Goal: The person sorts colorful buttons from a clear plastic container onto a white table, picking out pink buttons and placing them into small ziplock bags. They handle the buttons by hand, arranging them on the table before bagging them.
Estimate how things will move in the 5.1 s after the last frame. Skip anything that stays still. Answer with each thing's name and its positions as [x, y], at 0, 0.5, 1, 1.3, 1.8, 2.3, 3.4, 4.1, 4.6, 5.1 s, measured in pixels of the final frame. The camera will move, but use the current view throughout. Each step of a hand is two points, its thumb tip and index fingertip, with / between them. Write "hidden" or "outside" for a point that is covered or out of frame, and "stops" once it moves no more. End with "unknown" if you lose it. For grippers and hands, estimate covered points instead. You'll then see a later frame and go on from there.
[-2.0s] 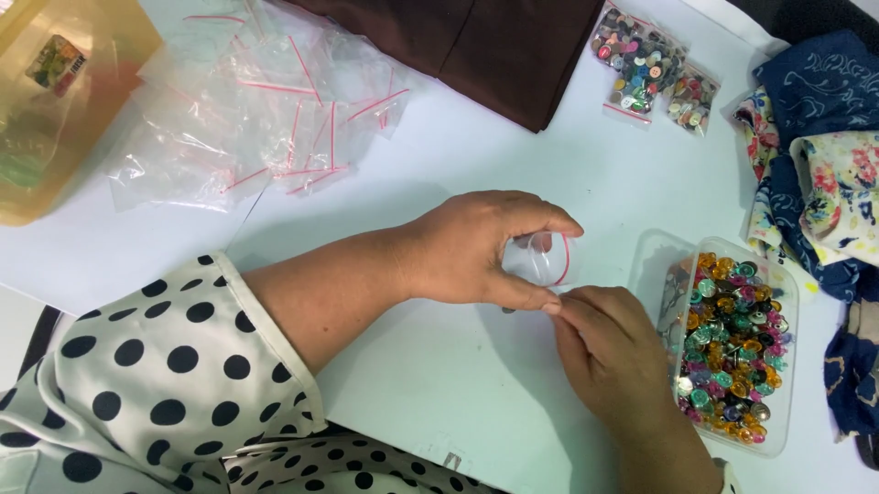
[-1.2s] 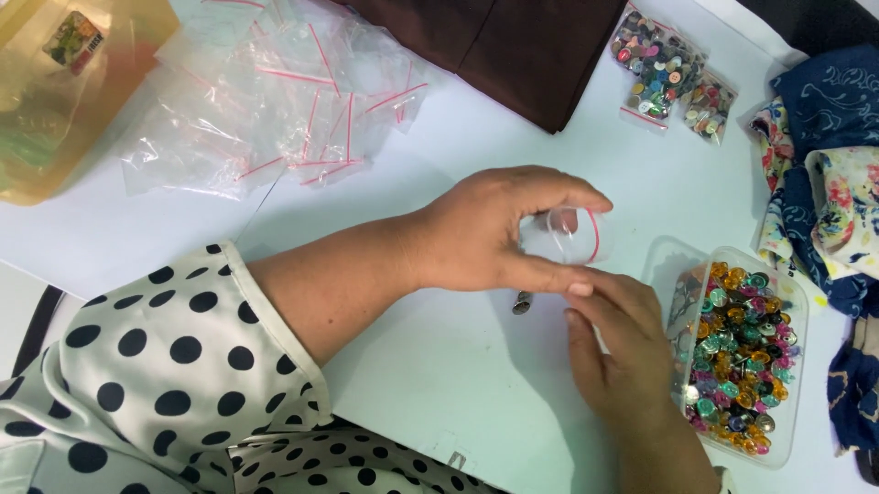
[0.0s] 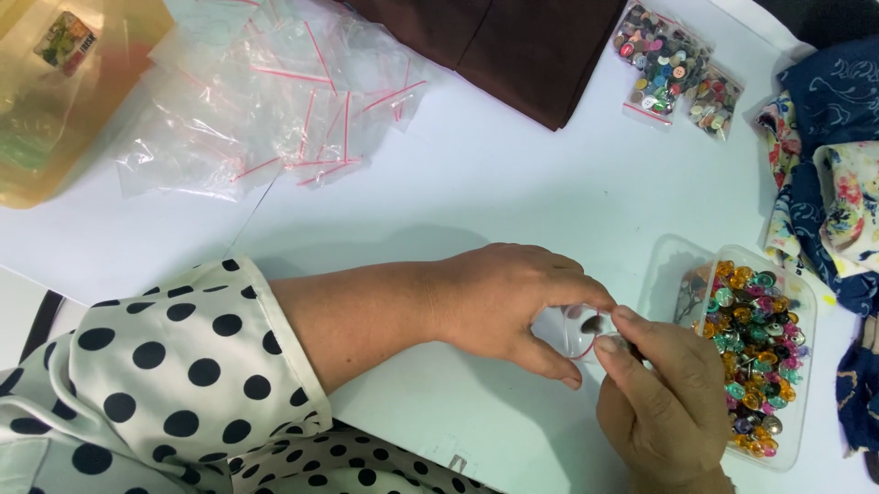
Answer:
small clear ziplock bag with red seal: [570, 331] [567, 336] [571, 294] [563, 284] [587, 303] [607, 302] [616, 282] [582, 332] outside [6, 133]
bunch of dark metallic buttons: [599, 328] [567, 331] [534, 333] [514, 335] [540, 329] [564, 323] [565, 284] [293, 246] outside outside
left hand: [571, 385]/[610, 316] [572, 390]/[603, 331] [586, 352]/[581, 280] [584, 326]/[574, 273] [596, 339]/[584, 281] [591, 292]/[596, 303] [578, 307]/[596, 276] [514, 343]/[579, 325] outside outside
right hand: [609, 347]/[606, 343] [594, 358]/[591, 354] [615, 343]/[605, 328] [569, 356]/[580, 321] [567, 344]/[599, 307] [625, 314]/[618, 292] [578, 323]/[593, 297] [550, 335]/[552, 339] [62, 119]/[96, 50] [323, 320]/[311, 281]

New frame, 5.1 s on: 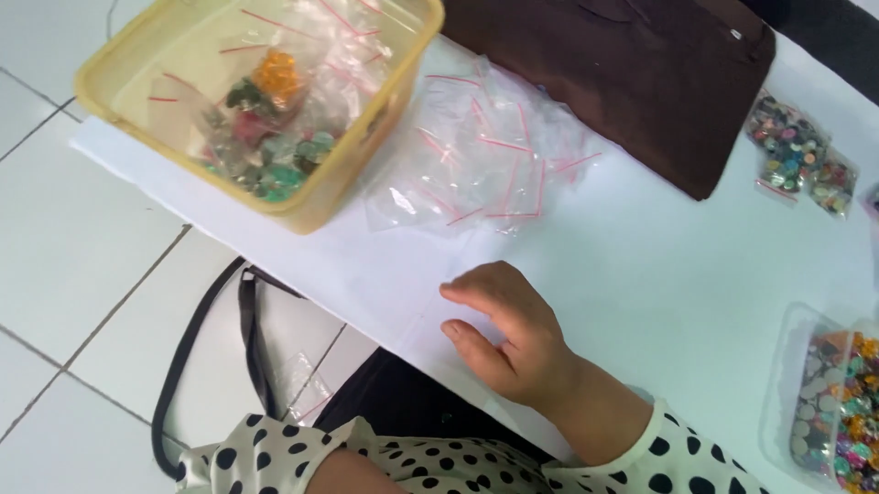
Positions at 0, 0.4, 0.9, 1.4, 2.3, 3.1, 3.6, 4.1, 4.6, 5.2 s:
translucent pink button: hidden hidden hidden hidden hidden hidden hidden [795, 427] [614, 415] [620, 399]
left hand: outside/[457, 438] [458, 375]/[479, 356] [525, 391]/[549, 385] outside outside/[820, 430] [812, 480]/[807, 432] [846, 445]/[838, 440] [821, 445]/[828, 433] [628, 415]/[629, 411] [655, 455]/[656, 430]
right hand: [450, 323]/[447, 286] [650, 419]/[649, 408] outside outside outside [823, 450]/[814, 440] [849, 462]/[873, 448] [824, 480]/[810, 472] [668, 478]/[655, 464] [678, 457]/[709, 445]

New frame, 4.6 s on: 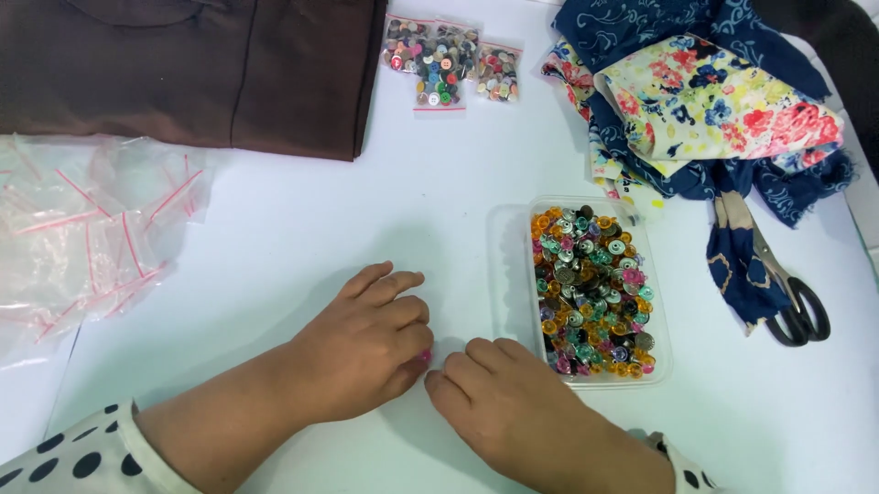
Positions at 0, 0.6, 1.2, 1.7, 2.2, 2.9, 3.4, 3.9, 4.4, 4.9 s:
translucent pink button: [424, 357] [428, 337] stops
left hand: [418, 354]/[417, 350] [429, 380]/[425, 357] [513, 493]/outside unknown
right hand: [455, 392]/[444, 386] [441, 372]/[456, 347] [655, 212]/[662, 203] [635, 218]/[656, 197] [607, 263]/[636, 211] [625, 241]/[625, 231] [632, 256]/[632, 244] [666, 251]/[642, 236] [631, 259]/[630, 235] [608, 287]/[604, 275]

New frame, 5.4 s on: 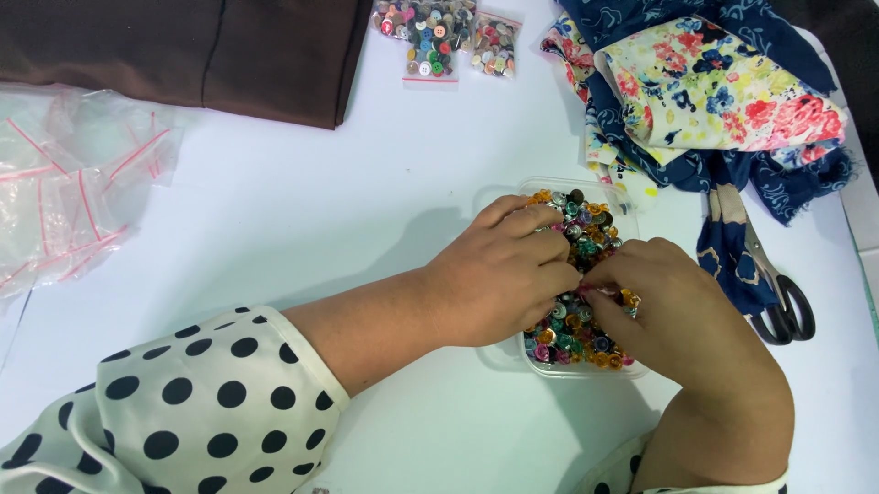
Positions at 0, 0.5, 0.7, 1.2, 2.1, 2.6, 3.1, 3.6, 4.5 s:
translucent pink button: [582, 288] [571, 290] [562, 277] [553, 265] [552, 275] [474, 287] [400, 299] [428, 321] hidden
left hand: [549, 284]/[567, 282] [564, 279]/[565, 275] [548, 272]/[558, 268] [542, 262]/[542, 260] [542, 269]/[536, 266] [548, 271]/[535, 272] [388, 304]/[389, 300] [397, 306]/[393, 319] [515, 305]/[507, 303]
right hand: [596, 298]/[584, 295] [583, 301]/[575, 298] [578, 321]/[601, 342] [595, 281]/[561, 265] [593, 338]/[610, 352] [602, 327]/[597, 331] [445, 327]/[438, 323] [442, 326]/[424, 316] [611, 266]/[592, 250]

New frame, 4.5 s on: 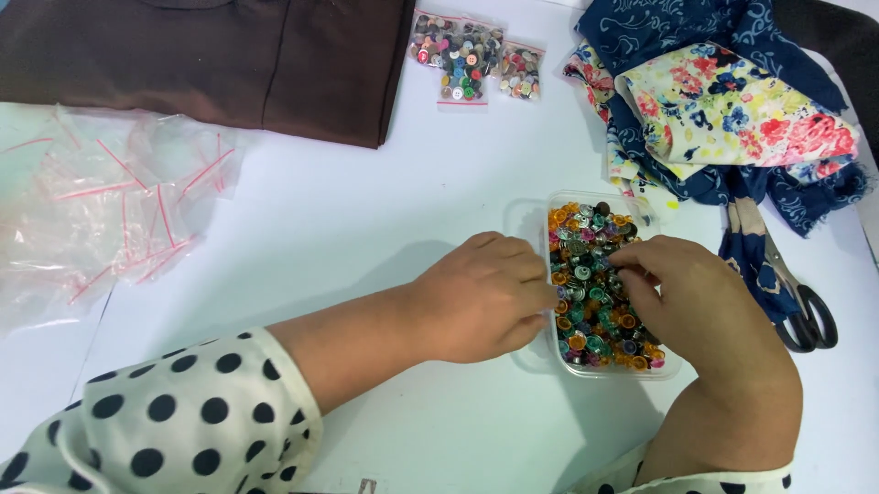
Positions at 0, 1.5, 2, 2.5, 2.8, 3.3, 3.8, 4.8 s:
left hand: [541, 311]/[533, 309] [565, 343]/[564, 290] stops
right hand: [631, 275]/[612, 260] [614, 282]/[588, 265] [609, 286]/[590, 263] [601, 287]/[583, 267] [603, 286]/[584, 270] [603, 285]/[584, 265] [602, 285]/[586, 270] [599, 284]/[582, 262]

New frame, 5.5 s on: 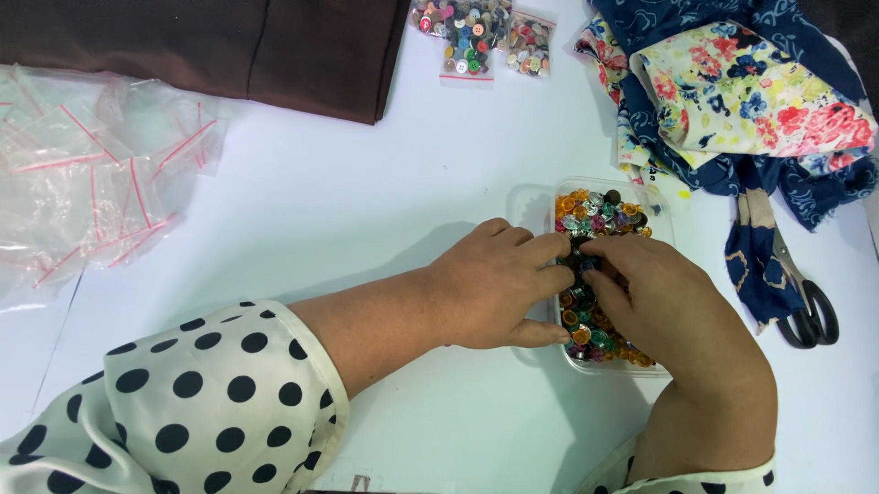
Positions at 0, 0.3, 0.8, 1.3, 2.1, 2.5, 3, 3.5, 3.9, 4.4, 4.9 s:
right hand: [596, 272]/[580, 257] [595, 273]/[578, 254] [598, 273]/[582, 250] [591, 273]/[577, 253] [592, 275]/[580, 246] [592, 276]/[578, 244] [589, 274]/[579, 244] [590, 276]/[580, 242] [590, 277]/[581, 242] [628, 251]/[687, 184] [610, 264]/[601, 217]

